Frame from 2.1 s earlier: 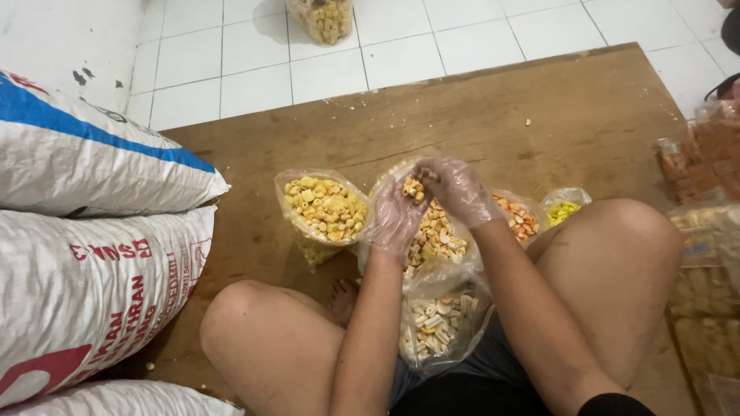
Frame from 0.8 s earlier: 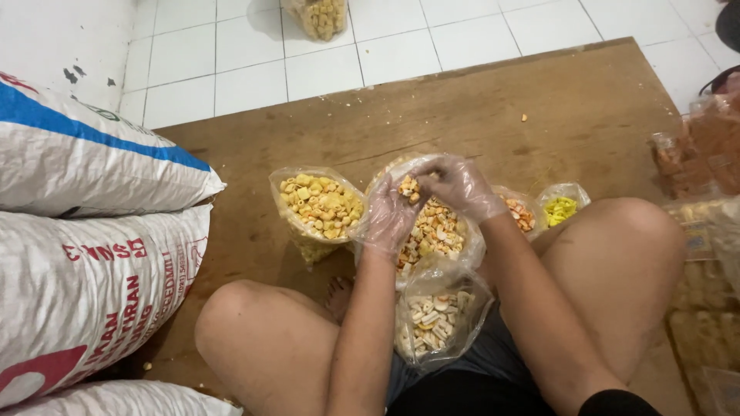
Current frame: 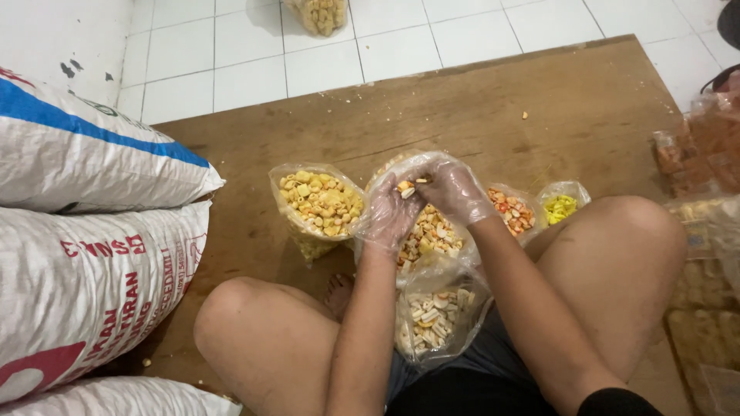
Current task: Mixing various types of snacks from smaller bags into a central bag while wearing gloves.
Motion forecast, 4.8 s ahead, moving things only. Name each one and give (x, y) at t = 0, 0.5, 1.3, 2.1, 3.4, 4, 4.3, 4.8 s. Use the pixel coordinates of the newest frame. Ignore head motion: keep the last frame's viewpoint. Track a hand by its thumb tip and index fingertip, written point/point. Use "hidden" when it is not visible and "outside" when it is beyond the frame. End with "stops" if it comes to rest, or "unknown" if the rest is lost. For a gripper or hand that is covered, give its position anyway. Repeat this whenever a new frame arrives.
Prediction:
handful of mixed snack pieces: (406, 188) (403, 190) (400, 193) (406, 200) (396, 196) (399, 201) (400, 203) hidden
left hand: (385, 168)/(409, 166) (387, 176)/(407, 170) (376, 171)/(405, 173) (394, 174)/(413, 179) (379, 175)/(402, 170) (383, 169)/(412, 181) (360, 175)/(397, 174) (400, 193)/(406, 196)
right hand: (413, 190)/(413, 183) (368, 219)/(366, 207) (405, 197)/(397, 186) (409, 214)/(403, 203) (393, 206)/(388, 190) (351, 212)/(351, 162) (390, 201)/(389, 182) (419, 242)/(416, 240)

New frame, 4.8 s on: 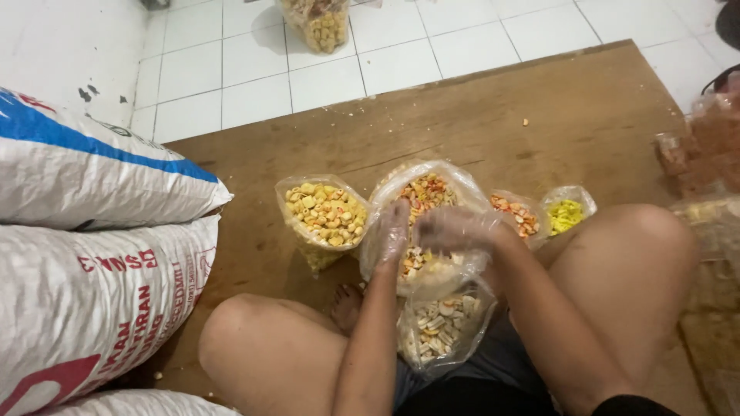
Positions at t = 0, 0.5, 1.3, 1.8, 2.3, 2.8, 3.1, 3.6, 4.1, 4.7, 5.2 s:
handful of yellow and orange snack pieces: hidden hidden hidden hidden hidden hidden hidden (430, 188) (428, 173) (433, 175) (351, 193)
left hand: (405, 201)/(411, 204) (427, 254)/(404, 232) (410, 253)/(404, 247) (406, 256)/(402, 253) (399, 249)/(396, 245) (400, 230)/(399, 228) (399, 228)/(403, 220) (368, 216)/(369, 203) (403, 209)/(407, 206) (410, 222)/(414, 227) (403, 241)/(404, 244)
right hand: (424, 249)/(421, 247) (435, 246)/(444, 241) (432, 246)/(433, 245) (424, 254)/(429, 246) (421, 253)/(425, 219) (420, 251)/(426, 240) (424, 211)/(421, 207) (443, 173)/(424, 170) (441, 185)/(424, 158) (437, 174)/(431, 159) (347, 202)/(344, 188)

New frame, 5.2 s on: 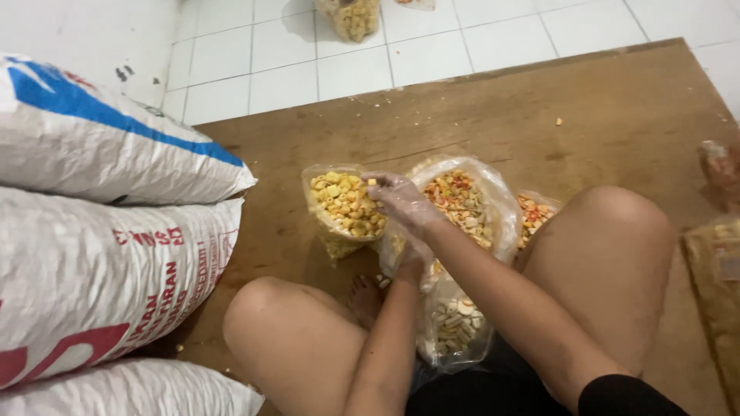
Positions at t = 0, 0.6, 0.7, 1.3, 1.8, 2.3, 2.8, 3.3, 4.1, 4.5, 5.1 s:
pale yellow snack cubes: hidden hidden hidden hidden hidden hidden (432, 193) (434, 193) (429, 183) stops
left hand: (420, 234)/(420, 237) (423, 225)/(417, 229) (428, 217)/(423, 221) (445, 190)/(445, 184) (424, 185)/(429, 191) (433, 178)/(439, 182) (425, 169)/(446, 169) (431, 172)/(442, 164) (416, 165)/(437, 158) (424, 163)/(438, 154) (421, 160)/(439, 157)
right hand: (368, 191)/(365, 177) (400, 166)/(391, 168) (415, 162)/(406, 169) (445, 181)/(448, 193) (393, 186)/(386, 178) (439, 192)/(435, 177) (473, 177)/(473, 165) (442, 198)/(441, 183) (469, 196)/(464, 190) (485, 232)/(480, 227) (472, 178)/(471, 172)

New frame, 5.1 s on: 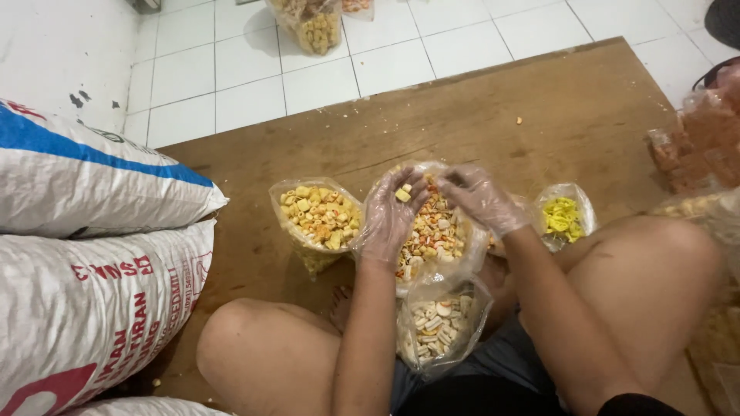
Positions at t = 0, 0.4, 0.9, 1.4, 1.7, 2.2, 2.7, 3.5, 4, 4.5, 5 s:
left hand: (389, 173)/(407, 169) (353, 179)/(357, 188) (402, 185)/(403, 187) (414, 247)/(413, 240) (404, 237)/(404, 240) (414, 249)/(417, 247) (409, 237)/(403, 233) (405, 238)/(400, 235) (405, 211)/(401, 210) (414, 191)/(408, 189) (420, 186)/(417, 185)
right hand: (441, 186)/(440, 181) (418, 214)/(421, 208) (419, 254)/(421, 217) (425, 242)/(429, 234) (429, 241)/(427, 243) (430, 231)/(430, 234) (408, 172)/(409, 176) (414, 208)/(416, 210) (430, 193)/(427, 181) (506, 195)/(501, 193) (445, 186)/(440, 166)

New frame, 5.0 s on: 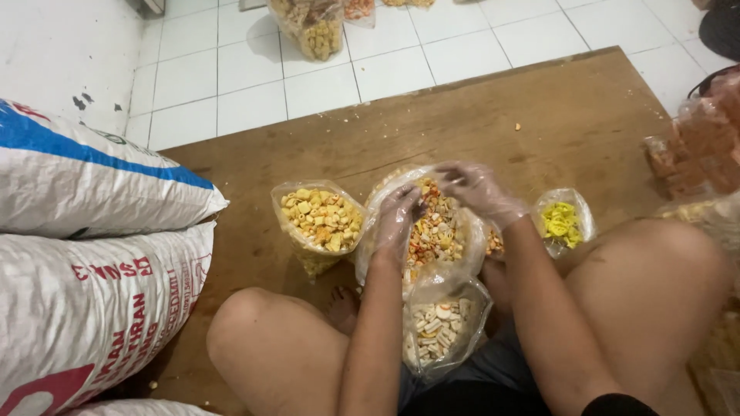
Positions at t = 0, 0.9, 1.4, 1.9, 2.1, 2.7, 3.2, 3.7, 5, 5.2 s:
left hand: (419, 188)/(417, 188) (417, 193)/(417, 194) (406, 186)/(415, 185) (401, 195)/(409, 186) (400, 194)/(407, 185) (405, 201)/(413, 188) (391, 186)/(399, 172) (395, 184)/(404, 167) (382, 179)/(393, 164) (376, 177)/(389, 162)
right hand: (444, 189)/(439, 169) (416, 198)/(409, 185) (427, 183)/(427, 171) (425, 177)/(426, 165) (425, 178)/(426, 168) (387, 197)/(377, 170) (399, 196)/(398, 184) (397, 210)/(401, 197) (423, 174)/(420, 160) (427, 174)/(424, 165)

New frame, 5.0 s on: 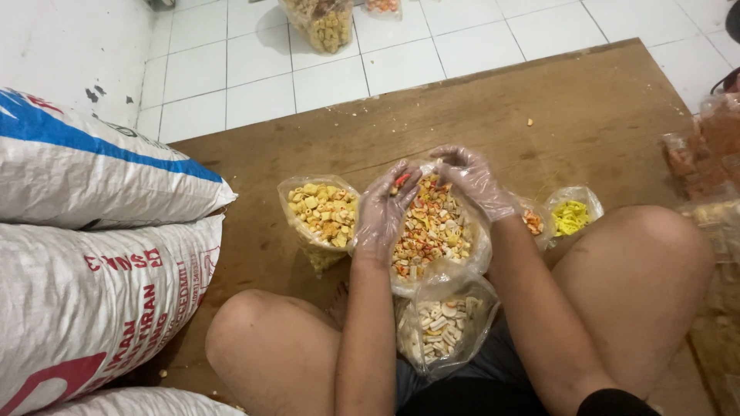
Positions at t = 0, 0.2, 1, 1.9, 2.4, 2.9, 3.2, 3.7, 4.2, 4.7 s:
red-orange snack piece: (400, 180) (398, 179) (391, 178) (421, 191) (454, 166) (506, 162) hidden hidden hidden hidden
small yellow-orange snack piece: (393, 191) (391, 189) (384, 189) (415, 196) (408, 192) (406, 193) (411, 191) (413, 191) (424, 194) hidden
left hand: (390, 176)/(401, 161) (384, 174)/(398, 159) (377, 172)/(392, 158) (397, 174)/(420, 167) (389, 171)/(418, 163) (383, 170)/(411, 171) (382, 166)/(418, 161) (384, 167)/(423, 161) (392, 181)/(426, 175) (424, 185)/(434, 192)
right hand: (433, 171)/(430, 157) (437, 172)/(433, 162) (435, 229)/(425, 224) (416, 203)/(414, 189) (445, 179)/(452, 164) (499, 164)/(506, 160) (506, 195)/(513, 195) (516, 198)/(527, 201) (421, 202)/(421, 185) (466, 187)/(469, 183)

